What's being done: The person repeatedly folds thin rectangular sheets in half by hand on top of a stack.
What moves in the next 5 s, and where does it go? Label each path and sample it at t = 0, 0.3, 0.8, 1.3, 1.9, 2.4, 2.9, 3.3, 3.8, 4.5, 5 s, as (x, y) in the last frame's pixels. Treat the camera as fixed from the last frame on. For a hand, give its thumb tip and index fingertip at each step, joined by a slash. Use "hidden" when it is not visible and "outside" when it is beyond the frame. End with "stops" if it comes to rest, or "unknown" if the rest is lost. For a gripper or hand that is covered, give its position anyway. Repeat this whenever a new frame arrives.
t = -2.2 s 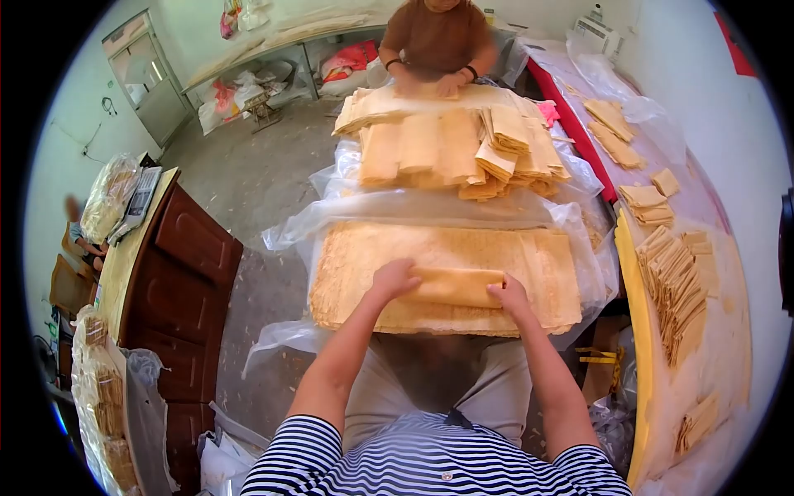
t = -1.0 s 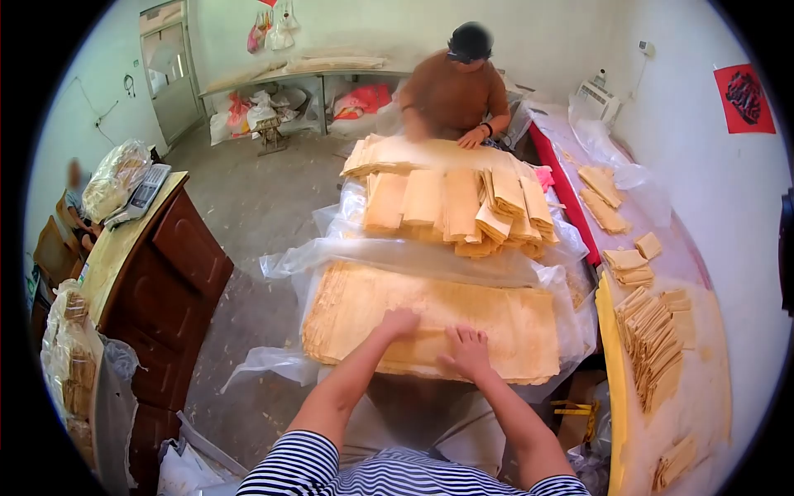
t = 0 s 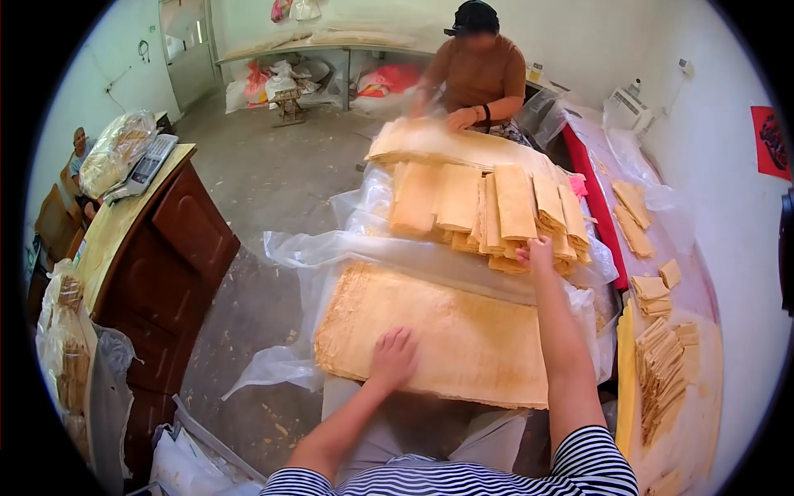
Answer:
bunch of folded tan sheets: (548, 201) (548, 201) (550, 201) (454, 192) (427, 192) (424, 206) stops
thin tan rectangular sheet: (440, 337) (440, 337) (440, 337) (440, 337) (440, 337) (440, 337) (447, 335) (448, 341) (463, 334) (469, 324) (472, 316)
left hand: (415, 355)/(416, 338) (415, 355)/(417, 339) (414, 350)/(415, 338) (418, 351)/(416, 339) (417, 353)/(416, 339) (399, 357)/(397, 341) (346, 350)/(338, 341) (363, 358)/(345, 347) (404, 362)/(402, 355) (408, 348)/(411, 354) (449, 349)/(439, 329)
right hand: (529, 241)/(532, 235) (502, 294)/(509, 284) (527, 226)/(544, 216) (468, 197)/(467, 185) (408, 229)/(405, 216) (430, 377)/(436, 353) (434, 393)/(443, 365) (433, 392)/(442, 364) (434, 392)/(442, 365) (432, 389)/(440, 361) (432, 377)/(443, 354)

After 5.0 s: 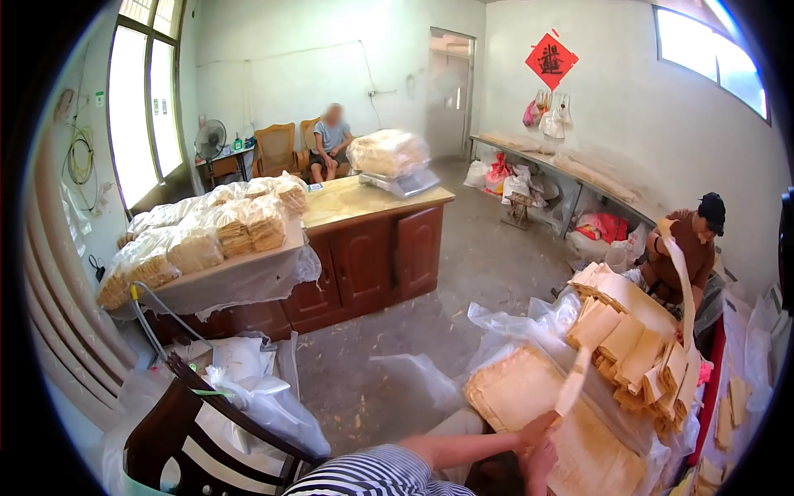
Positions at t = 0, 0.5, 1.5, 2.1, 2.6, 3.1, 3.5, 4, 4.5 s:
thin tan rectangular sheet: (578, 428) (585, 447) (584, 451) hidden hidden (584, 453) (584, 450) (590, 468) (590, 472)
left hand: (557, 428)/(559, 413) (557, 459)/(566, 443) (573, 372)/(575, 356) (504, 465)/(531, 449) (503, 467)/(529, 450) (504, 467)/(529, 449) (516, 457)/(526, 448) (545, 472)/(569, 456) (555, 486)/(576, 471)
right hand: (524, 450)/(544, 438) (557, 460)/(558, 455) (561, 462)/(557, 458) unknown

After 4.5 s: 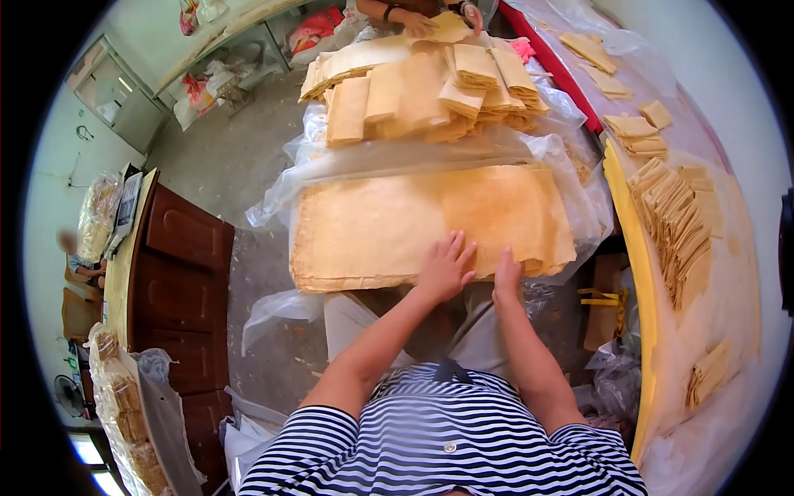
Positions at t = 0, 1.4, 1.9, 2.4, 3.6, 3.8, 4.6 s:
thin tan rectangular sheet: (494, 221) (462, 240) (422, 253) (404, 243) (407, 233) (413, 232) (407, 231)
left hand: (472, 271)/(472, 242) (388, 222)/(398, 205) (355, 228)/(365, 219) (369, 263)/(374, 238) (372, 260)/(360, 249) (402, 279)/(404, 259) (386, 271)/(389, 255)
right hand: (506, 248)/(502, 249) (515, 248)/(508, 244) (507, 206)/(508, 207) (478, 237)/(484, 221) (457, 236)/(464, 234) (462, 240)/(465, 235) (445, 266)/(438, 245)

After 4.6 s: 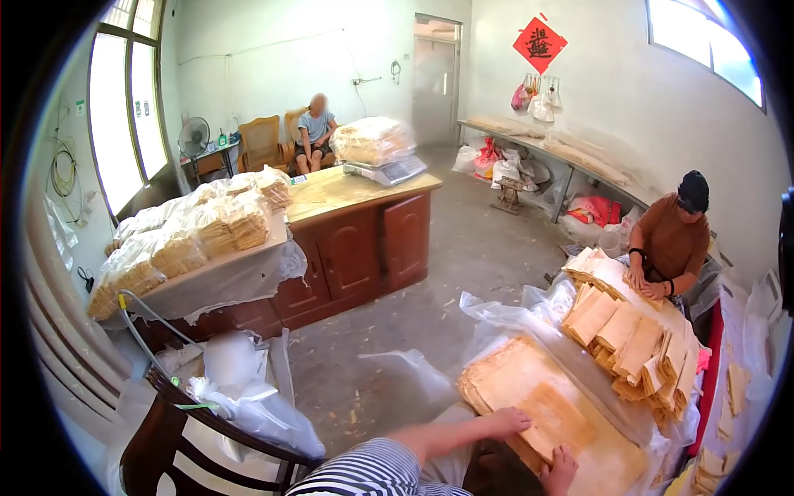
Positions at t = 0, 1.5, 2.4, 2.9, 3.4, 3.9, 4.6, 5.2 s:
left hand: (513, 433)/(526, 426) (517, 422)/(521, 421) (515, 422)/(518, 420) (504, 415)/(517, 411) (532, 406)/(532, 397) (555, 428)/(570, 413) (527, 427)/(544, 401) (528, 414)/(533, 407)
right hand: (544, 464)/(556, 449) (555, 457)/(561, 447) (553, 459)/(554, 459) (554, 459)/(556, 461) (575, 452)/(572, 462) (570, 454)/(580, 451) (545, 448)/(561, 431) (568, 447)/(567, 437)

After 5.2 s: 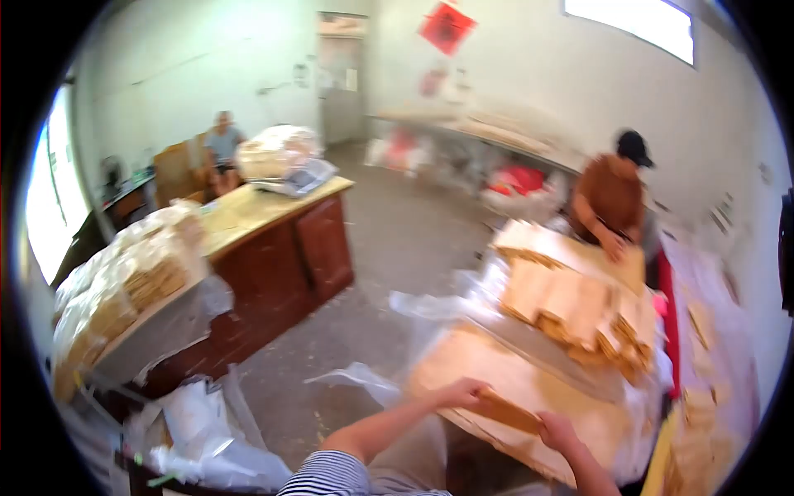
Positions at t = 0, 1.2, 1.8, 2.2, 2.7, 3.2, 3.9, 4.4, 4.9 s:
thin tan rectangular sheet: (506, 412) (542, 290) stops
thin tan rectangular sheet: (519, 397) (519, 397) (515, 407) (514, 405) (515, 405) (524, 407) (515, 399) (530, 399) (573, 424)
left hand: (488, 404)/(491, 395) (527, 315)/(534, 303) (415, 380)/(416, 369) (423, 381)/(420, 374) (429, 381)/(426, 376) (432, 373)/(428, 374) (457, 366)/(460, 360) (479, 383)/(479, 366) (520, 400)/(525, 376)
right hand: (540, 426)/(535, 416) (540, 419)/(546, 404) (532, 419)/(541, 406) (487, 432)/(505, 412) (487, 431)/(505, 411) (485, 432)/(505, 413) (473, 393)/(483, 379) (506, 375)/(508, 371) (571, 452)/(562, 448)

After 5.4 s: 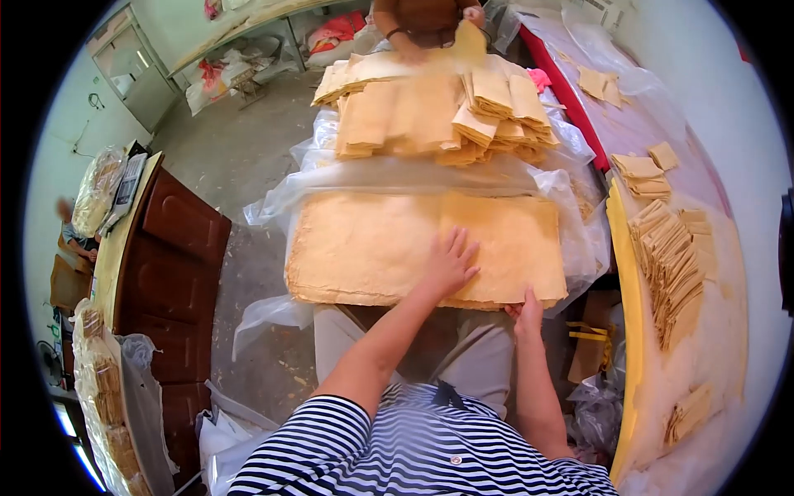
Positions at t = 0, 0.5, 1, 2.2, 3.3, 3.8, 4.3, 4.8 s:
thin tan rectangular sheet: (500, 249) (498, 246) (494, 248) (449, 241) (417, 242) (380, 251) (369, 252) (363, 251)
left hand: (477, 267)/(476, 241) (476, 261)/(472, 234) (455, 210)/(444, 201) (389, 246)/(397, 239) (434, 307)/(443, 292) (364, 297)/(370, 285) (337, 282)/(338, 271) (346, 282)/(328, 260)
right hand: (530, 285)/(522, 285) (500, 252)/(510, 231) (490, 250)/(501, 229) (513, 262)/(523, 244) (485, 274)/(485, 273) (425, 318)/(421, 287) (423, 261)/(425, 247) (411, 245)/(415, 230)

